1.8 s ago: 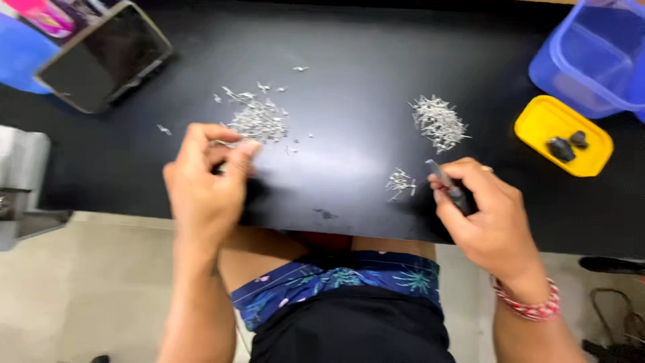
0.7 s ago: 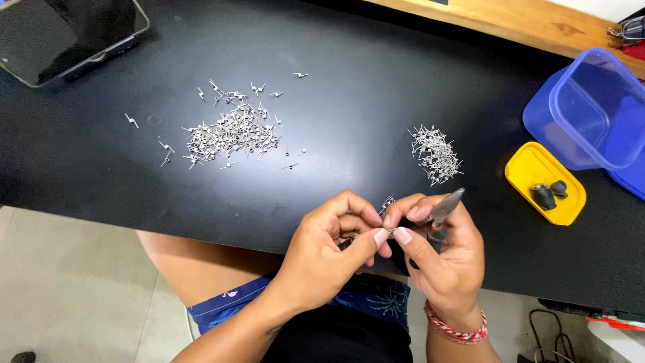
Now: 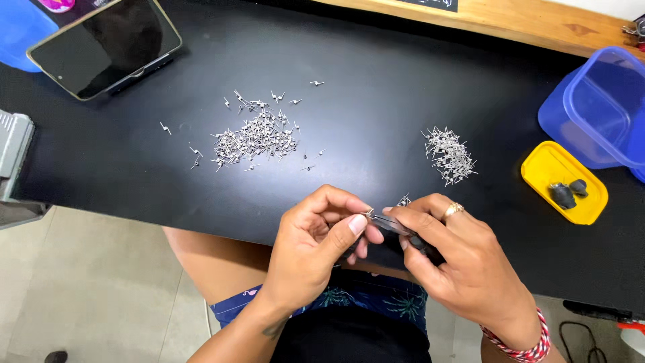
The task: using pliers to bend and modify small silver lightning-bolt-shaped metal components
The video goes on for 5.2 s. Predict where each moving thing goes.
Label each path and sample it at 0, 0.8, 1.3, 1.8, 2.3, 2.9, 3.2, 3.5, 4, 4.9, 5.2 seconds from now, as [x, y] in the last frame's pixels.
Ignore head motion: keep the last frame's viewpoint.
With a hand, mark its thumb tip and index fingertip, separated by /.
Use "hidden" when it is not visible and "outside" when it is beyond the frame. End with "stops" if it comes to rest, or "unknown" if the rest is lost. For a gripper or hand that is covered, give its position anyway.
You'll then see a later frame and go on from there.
black-handled pliers: [404, 231] [404, 249] [407, 246] [402, 257] [429, 239] [445, 221] [427, 224] [408, 238] [393, 237] [395, 247] [400, 246]
black-handled pin tool with brass chuck: [345, 242] [343, 260] [331, 241] [321, 248] [236, 181] [346, 248] [346, 248] [335, 246] [335, 250] [335, 258] [322, 243]
small silver lightning-bolt component: [370, 214] [368, 232] [365, 233] [358, 249] hidden hidden hidden hidden hidden hidden hidden
small silver lightning-bolt component: hidden hidden hidden hidden hidden [388, 237] [384, 241] [353, 214] [354, 220] [354, 232] [350, 229]
left hand: [361, 220]/[364, 215] [362, 243]/[353, 243] [361, 241]/[357, 234] [349, 248]/[351, 249] [245, 148]/[235, 167] [375, 243]/[378, 235] [378, 242]/[375, 240] [347, 220]/[351, 217] [348, 223]/[351, 220] [348, 236]/[350, 233] [349, 236]/[345, 222]
right hand: [411, 238]/[391, 216] [411, 253]/[385, 233] [411, 251]/[391, 224] [409, 255]/[385, 233] [427, 240]/[414, 233] [397, 237]/[422, 221] [387, 242]/[406, 229] [402, 244]/[390, 226] [400, 243]/[376, 227] [398, 253]/[376, 231] [403, 247]/[382, 227]

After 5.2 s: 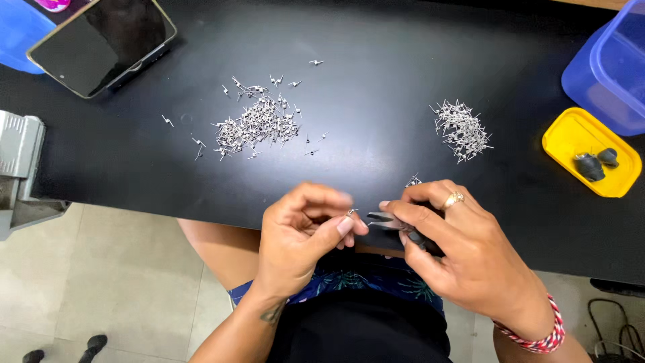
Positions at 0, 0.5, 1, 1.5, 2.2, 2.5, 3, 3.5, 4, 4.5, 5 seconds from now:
black-handled pliers: [405, 228] [392, 244] [463, 198] [445, 183] [439, 200] [467, 206] [448, 216] [406, 214] [400, 232] [406, 237] [414, 233]
black-handled pin tool with brass chuck: [324, 228] [314, 240] [229, 171] [324, 201] [346, 223] [372, 227] [354, 222] [345, 231] [339, 235] [347, 258] [331, 232]
small silver lightning-bolt component: [352, 213] [353, 238] hidden hidden hidden hidden hidden hidden hidden hidden hidden
small silver lightning-bolt component: hidden hidden hidden hidden hidden [415, 212] [386, 206] [364, 199] [362, 214] [369, 223] [361, 216]
left hand: [351, 220]/[347, 206] [348, 238]/[348, 235] [255, 147]/[244, 152] [330, 204]/[336, 186] [370, 217]/[381, 208] [396, 225]/[396, 204] [374, 211]/[382, 200] [358, 206]/[361, 203] [355, 207]/[356, 218] [364, 233]/[349, 232] [358, 224]/[357, 218]
right hand: [408, 229]/[385, 209] [398, 246]/[378, 230] [455, 203]/[452, 189] [443, 182]/[432, 172] [432, 198]/[431, 195] [425, 210]/[444, 204] [421, 221]/[427, 208] [412, 220]/[393, 200] [406, 239]/[387, 222] [408, 241]/[389, 228] [417, 234]/[399, 212]

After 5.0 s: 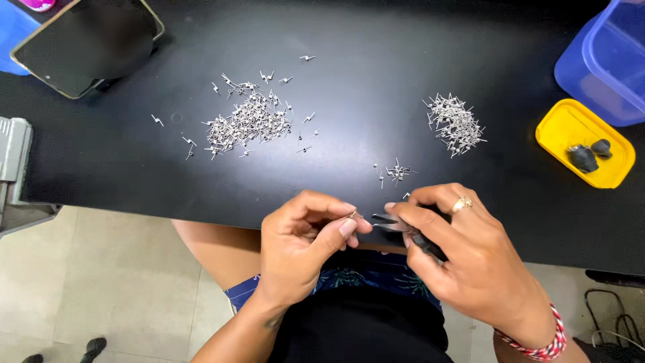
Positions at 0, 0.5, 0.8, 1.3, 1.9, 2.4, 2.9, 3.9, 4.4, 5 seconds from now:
black-handled pliers: [408, 229] [397, 252] [411, 248] [377, 165] [409, 176] [388, 211] [390, 213] [385, 229] [393, 235] [392, 242]
black-handled pin tool with brass chuck: [324, 230] [319, 247] [308, 249] [261, 190] [321, 220] [313, 231] [323, 232] [312, 226] [334, 256] [312, 246]
small silver lightning-bolt component: [355, 214] [357, 246] [333, 257] hidden hidden hidden hidden hidden hidden hidden
small silver lightning-bolt component: hidden hidden hidden hidden [360, 203] [332, 193] [344, 195] [342, 209] [352, 222] [353, 233]
left hand: [352, 222]/[350, 215] [350, 246]/[350, 243] [330, 253]/[319, 240] [263, 186]/[268, 176] [352, 208]/[352, 208] [324, 199]/[329, 196] [345, 217]/[358, 189] [341, 221]/[333, 211] [344, 231]/[342, 229] [344, 237]/[347, 233]
right hand: [411, 230]/[392, 209] [402, 244]/[382, 233] [412, 244]/[399, 230] [383, 169]/[378, 162] [367, 197]/[389, 183] [390, 216]/[368, 199] [387, 220]/[371, 204] [386, 237]/[365, 217] [395, 239]/[375, 226] [395, 240]/[374, 218]

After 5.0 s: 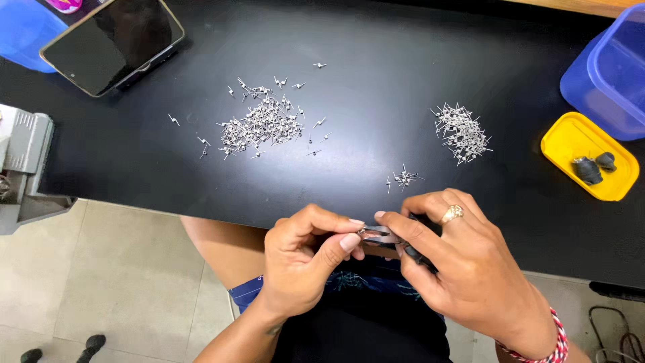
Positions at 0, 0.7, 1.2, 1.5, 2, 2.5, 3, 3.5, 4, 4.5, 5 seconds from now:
black-handled pliers: [400, 241] [407, 232] [395, 236] [389, 247] [394, 247] [420, 192] [408, 193] [417, 200] [393, 215] [390, 234] [398, 240]
black-handled pin tool with brass chuck: [322, 242] [323, 244] [338, 249] [332, 256] [333, 260] [247, 207] [325, 224] [339, 227] [336, 234] [330, 238] [337, 265]
small silver lightning-bolt component: [362, 231] [340, 215] [357, 223] [350, 235] [354, 237] hidden hidden hidden hidden hidden hidden
small silver lightning-bolt component: hidden hidden hidden hidden hidden hidden [376, 191] [372, 213] [354, 202] [351, 216] [359, 227]
left hand: [354, 235]/[356, 231] [331, 219]/[334, 217] [348, 226]/[350, 224] [344, 225]/[350, 230] [344, 241]/[349, 237] [263, 187]/[245, 135] [348, 215]/[354, 209] [366, 218]/[363, 208] [346, 207]/[349, 206] [343, 209]/[343, 219] [356, 241]/[341, 235]
right hand: [402, 240]/[383, 217] [409, 237]/[387, 213] [400, 240]/[377, 221] [394, 250]/[371, 234] [406, 252]/[379, 236] [419, 195]/[410, 187] [384, 192]/[388, 191] [383, 208]/[395, 204] [400, 219]/[377, 200] [393, 240]/[371, 223] [397, 243]/[378, 226]

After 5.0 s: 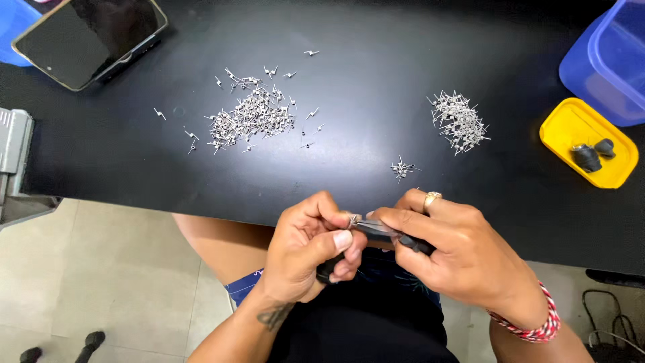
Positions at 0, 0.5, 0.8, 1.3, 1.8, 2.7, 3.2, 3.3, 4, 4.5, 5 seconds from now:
black-handled pliers: [393, 234] [402, 226] [389, 229] [389, 235] [396, 256] [474, 207] [413, 200] [433, 205] [412, 219] [397, 215] [394, 233]
black-handled pin tool with brass chuck: [332, 261] [321, 226] [316, 234] [312, 238] [294, 265] [247, 200] [327, 201] [340, 223] [335, 234] [339, 234] [331, 240]
small silver lightning-bolt component: [353, 221] [345, 209] [352, 219] [352, 224] [335, 270] hidden hidden hidden hidden hidden hidden
small silver lightning-bolt component: hidden hidden hidden hidden [412, 192] [412, 192] [403, 199] [402, 201] [354, 198] [357, 201] [354, 215]
left hand: [350, 235]/[334, 230] [344, 215]/[339, 185] [346, 224]/[349, 218] [344, 226]/[346, 224] [331, 261]/[331, 262] [277, 176]/[254, 169] [338, 207]/[339, 188] [368, 218]/[372, 205] [348, 203]/[354, 201] [348, 205]/[354, 204] [348, 208]/[348, 220]
right hand: [393, 236]/[373, 219] [405, 230]/[381, 206] [393, 232]/[372, 207] [397, 238]/[374, 212] [399, 250]/[376, 232] [461, 209]/[461, 201] [416, 195]/[407, 193] [406, 203]/[415, 199] [412, 224]/[387, 201] [402, 222]/[378, 203] [399, 242]/[375, 223]

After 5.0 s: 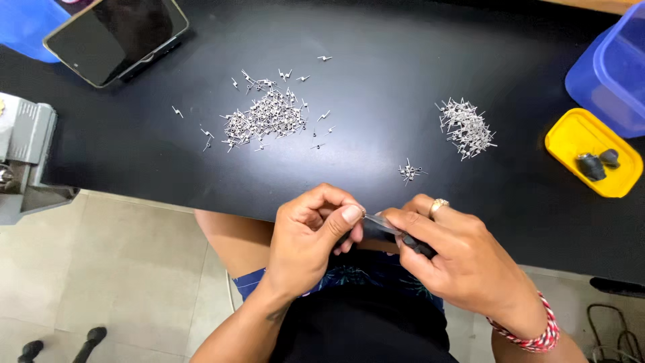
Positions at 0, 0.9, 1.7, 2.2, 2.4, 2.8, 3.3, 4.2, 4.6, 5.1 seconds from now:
black-handled pliers: [400, 233] [414, 230] [408, 253] [406, 238] [468, 193] [427, 174] [464, 203] [418, 215] [414, 217] [415, 231]
black-handled pin tool with brass chuck: [340, 237] [332, 229] [320, 253] [302, 235] [253, 175] [323, 191] [368, 227] [358, 231] [350, 218] [343, 233]
small silver lightning-bolt component: [363, 213] [360, 213] [351, 261] hidden hidden hidden hidden hidden hidden hidden
small silver lightning-bolt component: hidden hidden hidden hidden hidden hidden [413, 216] [379, 197] [379, 199] [377, 211]
left hand: [357, 206]/[356, 218] [358, 221]/[354, 197] [346, 258]/[344, 246] [337, 229]/[335, 228] [281, 160]/[276, 162] [328, 195]/[332, 174] [405, 219]/[412, 214] [371, 200]/[376, 200] [372, 195]/[371, 202] [373, 224]/[368, 221]
right hand: [405, 241]/[382, 222] [415, 236]/[397, 211] [406, 254]/[390, 232] [414, 240]/[400, 225] [456, 203]/[453, 190] [429, 175]/[419, 169] [422, 211]/[438, 203] [420, 223]/[399, 197] [418, 224]/[396, 201] [416, 238]/[394, 218]

